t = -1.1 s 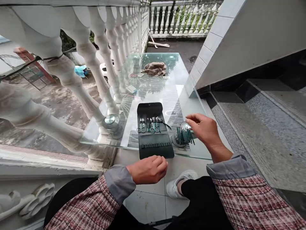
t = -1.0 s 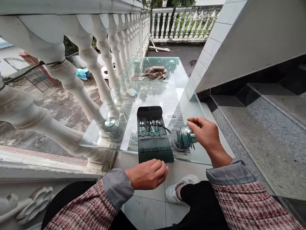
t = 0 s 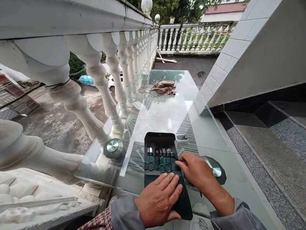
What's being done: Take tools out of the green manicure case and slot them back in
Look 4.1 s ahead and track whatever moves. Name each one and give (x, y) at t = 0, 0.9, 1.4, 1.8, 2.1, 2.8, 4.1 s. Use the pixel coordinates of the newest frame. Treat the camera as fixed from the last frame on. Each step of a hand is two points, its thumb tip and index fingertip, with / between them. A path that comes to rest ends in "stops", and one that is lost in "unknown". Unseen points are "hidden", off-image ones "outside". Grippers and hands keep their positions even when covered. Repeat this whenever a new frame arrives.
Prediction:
green manicure case: (164, 171) (164, 171) (164, 171) (165, 176) stops
curved green nipper: (175, 158) (186, 158) (193, 151) (199, 146) stops
pair of small nail clippers: (166, 155) (166, 155) (166, 155) (166, 154) (166, 154) (183, 142) (189, 145)
wide green-handled scissors: (164, 165) (164, 165) (164, 165) (164, 165) (164, 165) (164, 165) (164, 172)
left hand: (183, 221)/(181, 187) (183, 218)/(185, 193) (185, 218)/(185, 192) (187, 226)/(187, 199) (188, 226)/(187, 202) (186, 224)/(186, 201) (185, 226)/(187, 200)
right hand: (179, 160)/(181, 164) (193, 159)/(194, 166) (181, 143)/(181, 144) (164, 151)/(167, 152) (164, 150)/(164, 152) (182, 138)/(183, 140) (175, 178)/(173, 183)

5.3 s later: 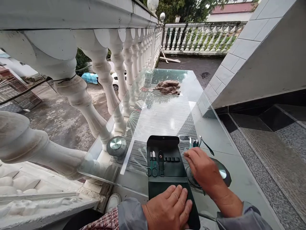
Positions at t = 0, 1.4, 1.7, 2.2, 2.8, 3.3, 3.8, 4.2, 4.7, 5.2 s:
large silver nail clipper: (161, 164) (160, 159) (160, 156) (180, 159) (187, 141) (186, 146) stops
left hand: (190, 228)/(192, 202) (189, 225)/(190, 205) (189, 224)/(190, 208) (189, 223)/(189, 199) (189, 222)/(187, 196) (190, 222)/(188, 197) (190, 219)/(188, 200) (189, 218)/(188, 199) (190, 219)/(189, 198) (190, 217)/(190, 205)
right hand: (186, 156)/(185, 159) (160, 154)/(160, 152) (161, 152)/(160, 150) (178, 151)/(178, 148) (186, 141)/(187, 140) (161, 158)/(159, 160) (154, 156)/(153, 149) (155, 156)/(152, 149) (160, 158)/(160, 161) (159, 172)/(158, 177)

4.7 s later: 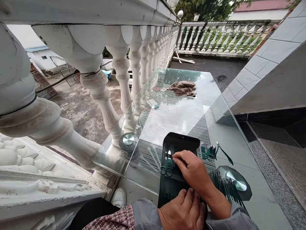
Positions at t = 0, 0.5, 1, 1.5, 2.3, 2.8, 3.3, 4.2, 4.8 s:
green manicure case: (180, 179) (180, 179) (179, 178) (181, 177) (180, 177) (181, 173) (182, 174) stops
slim green-handled scissors: (167, 168) (167, 167) (167, 172) (210, 150) (205, 155) stops
silver-tipped green tweezers: (166, 158) (166, 158) (166, 158) (166, 158) (170, 154) (169, 148) (166, 150) (179, 133) (198, 132)
left hand: (205, 225)/(205, 203) (206, 223)/(206, 211) (204, 226)/(205, 212) outside/(207, 205) (203, 221)/(203, 201) (206, 222)/(203, 201) (208, 222)/(206, 201) outside/(210, 205) (209, 227)/(207, 204)
right hand: (175, 158)/(175, 161) (172, 172)/(172, 178) (175, 178)/(177, 187) (212, 153)/(210, 153) (173, 153)/(174, 153) (172, 144)/(174, 149) (168, 147)/(169, 150) (179, 132)/(178, 133) (197, 131)/(196, 133)

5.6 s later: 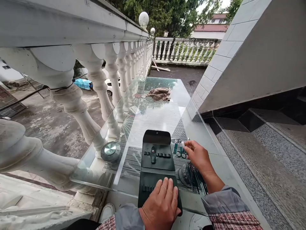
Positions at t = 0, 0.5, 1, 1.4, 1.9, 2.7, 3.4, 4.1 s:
thin green manicure pick: hidden hidden hidden (214, 184) (211, 187) outside outside outside
left hand: (181, 211)/(178, 189) (185, 221)/(180, 190) (181, 220)/(178, 189) (172, 217)/(171, 187) (161, 217)/(159, 189) (158, 222)/(168, 210) (157, 224)/(172, 213) (158, 227)/(172, 213)
right hand: (185, 147)/(184, 145) (213, 157)/(211, 154) (215, 187)/(218, 190) (220, 187)/(216, 191) (220, 189)/(215, 192) outside/(206, 220) outside outside/(192, 224)

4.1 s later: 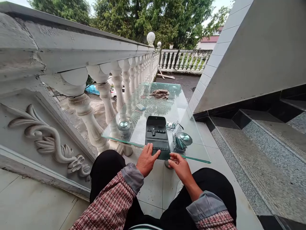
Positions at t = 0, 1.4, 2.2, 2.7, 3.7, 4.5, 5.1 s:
slim green manicure stick: hidden hidden hidden (179, 141) (174, 141) (166, 142) (167, 140)
right hand: (169, 159)/(169, 155) (169, 160)/(170, 156) (172, 152)/(174, 150) (181, 144)/(179, 145) (177, 144)/(175, 145) (165, 148)/(168, 149) (165, 143)/(166, 142)

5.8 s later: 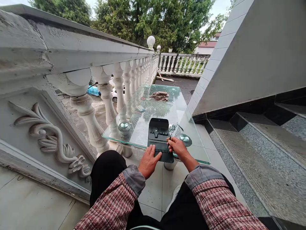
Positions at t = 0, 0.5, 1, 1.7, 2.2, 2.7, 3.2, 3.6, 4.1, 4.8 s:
slim green manicure stick: (169, 141) (166, 144) (165, 146) (169, 149) stops
right hand: (167, 141)/(167, 141) (163, 140)/(163, 139) (165, 146)/(162, 141) (187, 135)/(186, 132) (180, 144)/(176, 141) (177, 143)/(178, 144) (179, 145)/(180, 146) (178, 144)/(178, 145) (177, 144)/(177, 144) (179, 144)/(179, 145)

